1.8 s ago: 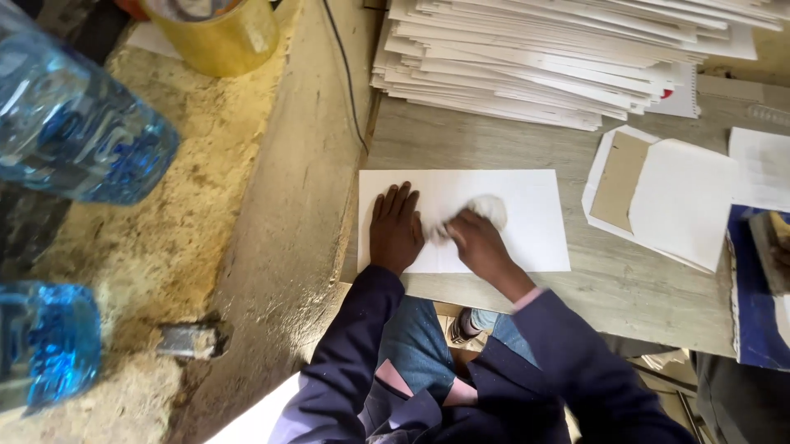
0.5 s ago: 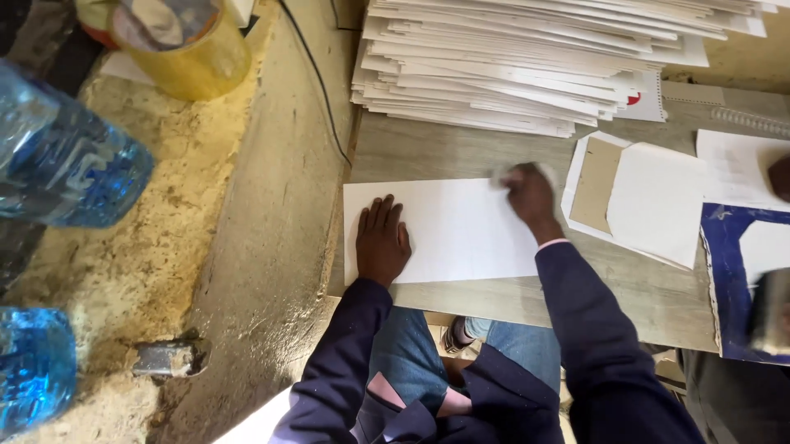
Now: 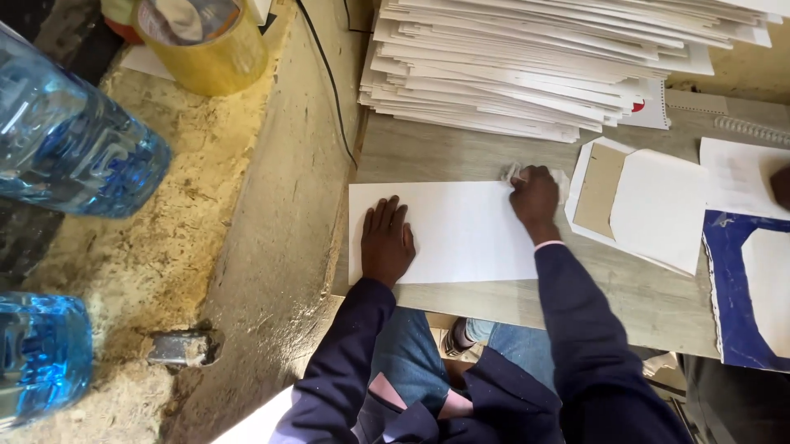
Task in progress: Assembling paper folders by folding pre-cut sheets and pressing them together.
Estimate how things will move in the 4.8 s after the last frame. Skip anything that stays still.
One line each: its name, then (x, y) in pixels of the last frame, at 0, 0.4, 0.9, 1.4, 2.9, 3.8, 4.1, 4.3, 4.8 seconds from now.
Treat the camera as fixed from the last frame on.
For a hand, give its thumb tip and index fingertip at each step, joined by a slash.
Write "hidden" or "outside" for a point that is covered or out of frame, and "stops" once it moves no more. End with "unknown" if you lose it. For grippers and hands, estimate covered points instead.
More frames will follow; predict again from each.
crumpled white cloth: (533, 180) (516, 186) (515, 178) (528, 188) (499, 224) (462, 233) (468, 220) (439, 258) (395, 202)
left hand: (406, 225)/(406, 208) (407, 224)/(406, 207) (406, 224)/(406, 207) (405, 225)/(405, 208) (410, 227)/(406, 207) (412, 225)/(405, 207) (411, 224)/(405, 206) (409, 224)/(404, 207) (428, 244)/(420, 239)
right hand: (517, 179)/(524, 176) (508, 191)/(513, 183) (507, 182)/(515, 179) (509, 193)/(516, 194) (486, 231)/(490, 231) (446, 246)/(451, 246) (460, 232)/(461, 237) (409, 276)/(417, 272) (403, 202)/(404, 200)

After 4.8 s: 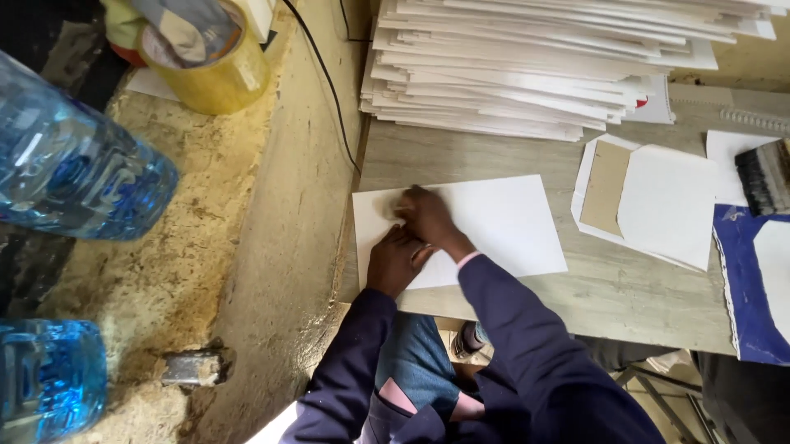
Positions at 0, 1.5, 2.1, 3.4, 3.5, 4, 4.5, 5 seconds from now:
white paper-covered cardboard folder: (457, 233) (457, 224) (456, 226) (458, 232) (456, 229) (454, 229) (465, 295) (528, 289)
crumpled white cloth: (400, 205) (385, 216) (550, 273) (386, 192) (412, 177) (444, 261) (374, 242) (404, 242)
left hand: (434, 246)/(426, 241) (459, 264)/(452, 247) (451, 263)/(450, 243) (439, 287)/(438, 262) (433, 273)/(438, 255) (437, 273)/(437, 264) (362, 258)/(355, 251) (391, 253)/(385, 247)
right hand: (407, 204)/(409, 202) (386, 221)/(389, 216) (555, 279)/(560, 275) (385, 197)/(386, 188) (407, 191)/(411, 179) (445, 270)/(453, 235) (463, 342)/(462, 311) (556, 309)/(518, 292)

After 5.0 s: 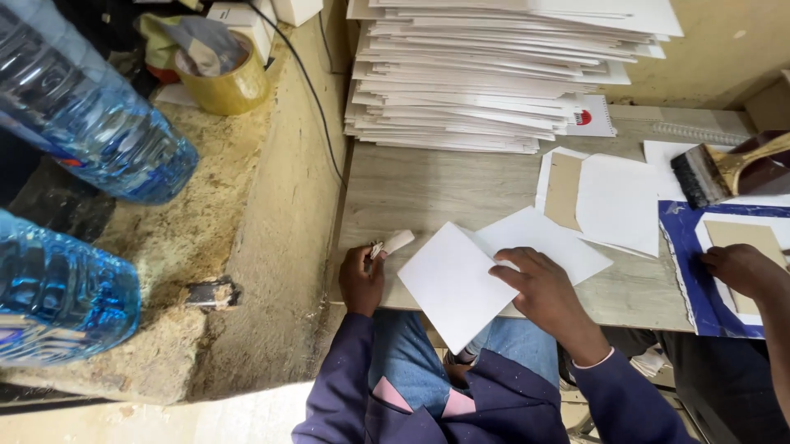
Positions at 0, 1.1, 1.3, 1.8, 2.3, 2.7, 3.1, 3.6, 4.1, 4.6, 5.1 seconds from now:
white paper-covered cardboard folder: (500, 265) outside outside outside outside outside outside outside outside outside hidden
white folder with brown cardboard panels: (599, 201) (599, 201) (599, 201) (603, 202) (587, 204) (562, 277) (539, 313) (523, 291) (492, 287) (477, 259) (465, 262)
crumpled white cloth: (391, 244) (400, 246) (398, 246) (395, 248) (399, 244) (477, 164) (489, 174) stops
left hand: (380, 254)/(375, 249) (389, 253)/(382, 250) (389, 254)/(381, 251) (390, 255)/(383, 253) (393, 255)/(387, 248) (467, 215)/(462, 181) (451, 351)/(446, 352) (435, 278)/(433, 257) (387, 253)/(388, 232) (387, 217)/(383, 212) (388, 215)/(389, 208)
right hand: (528, 288)/(493, 272) (536, 0)/(536, 27) (503, 59)/(511, 93) (618, 223)/(677, 217) (611, 234)/(615, 234) (609, 304)/(608, 286) (585, 312)/(577, 278) (546, 280)/(532, 261) (624, 244)/(572, 239) (549, 228)/(547, 219) (476, 228)/(486, 211)

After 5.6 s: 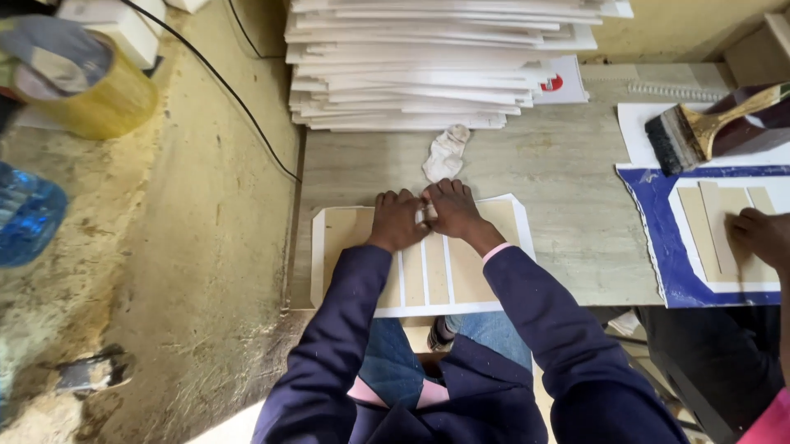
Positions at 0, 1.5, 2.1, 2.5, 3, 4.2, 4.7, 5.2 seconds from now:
white folder with brown cardboard panels: (423, 257) (421, 260) (419, 263) (419, 263) (419, 263) (421, 316) (441, 287) (451, 231)
crumpled white cloth: (446, 154) (446, 154) (408, 172) (492, 192) (438, 189) (367, 143) stops
left hand: (426, 232)/(422, 208) (398, 232)/(403, 223) (371, 228)/(370, 213) (364, 230)/(365, 225) (370, 238)/(366, 226) (351, 309)/(343, 296) (400, 299)/(374, 263) (363, 230)/(357, 225)
right hand: (425, 229)/(428, 200) (439, 224)/(473, 205) (398, 200)/(399, 190) (465, 208)/(477, 201) (424, 205)/(424, 199) (405, 242)/(409, 213) (404, 241)/(399, 222) (535, 151)/(533, 142)

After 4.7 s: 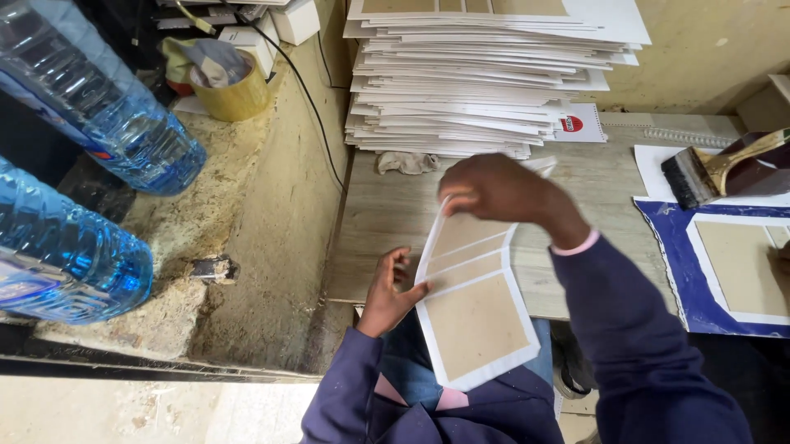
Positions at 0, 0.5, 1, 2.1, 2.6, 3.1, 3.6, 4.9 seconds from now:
white folder with brown cardboard panels: (469, 265) (478, 233) (444, 259) (446, 260) (445, 256) (444, 257) (444, 264) (444, 264)
crumpled white cloth: (407, 163) (407, 163) (407, 163) (407, 163) (407, 163) (407, 163) (405, 195) (371, 210)
left hand: (429, 285)/(409, 254) (400, 229)/(395, 226) (391, 212)/(390, 213) (435, 237)/(440, 228) (434, 236)/(439, 227) (400, 232)/(393, 220) (394, 229)/(394, 223) (402, 241)/(397, 249)
right hand: (441, 217)/(437, 203) (555, 169)/(553, 163) (445, 231)/(458, 216) (447, 239)/(464, 228) (467, 235)/(500, 216) (476, 238)/(490, 237) (403, 205)/(399, 199) (360, 227)/(359, 226)

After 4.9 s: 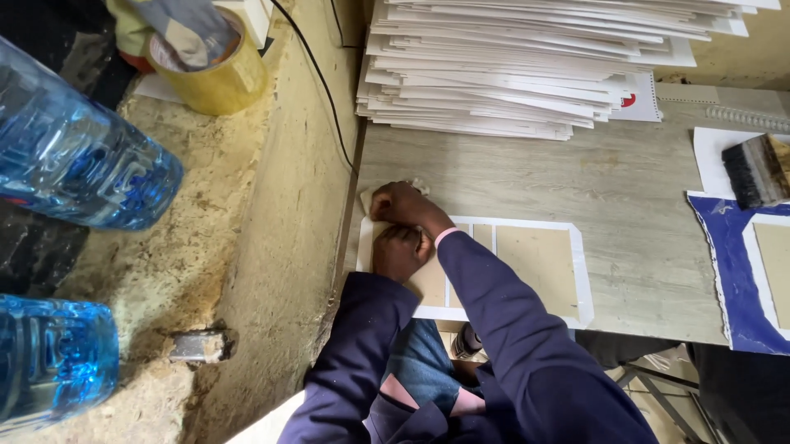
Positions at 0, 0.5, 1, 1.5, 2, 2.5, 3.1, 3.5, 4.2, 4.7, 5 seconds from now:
white folder with brown cardboard panels: (472, 270) (479, 292) (481, 313) (490, 291) (488, 298) (489, 305) (489, 304) (481, 293) stops
crumpled white cloth: (385, 194) (420, 139) (420, 139) (420, 139) (420, 139) (420, 139) (420, 139) (420, 139) (420, 139) (420, 139) (430, 184)
left hand: (421, 234)/(415, 242) (394, 326)/(395, 336) (388, 234)/(399, 247) (433, 179)/(432, 172) (429, 187)/(422, 177) (429, 204)/(435, 197) (430, 201)/(435, 201) (429, 194)/(429, 193) (452, 212)/(452, 195) (454, 214)/(455, 197) (449, 218)/(450, 210)
right hand: (374, 216)/(372, 214) (474, 225)/(485, 235) (495, 192)/(486, 187) (547, 176)/(547, 172) (547, 184)/(543, 187) (548, 192)/(544, 196) (550, 200)/(540, 202) (501, 198)/(503, 186) (459, 218)/(463, 205) (456, 173)/(449, 155) (441, 194)/(439, 187)

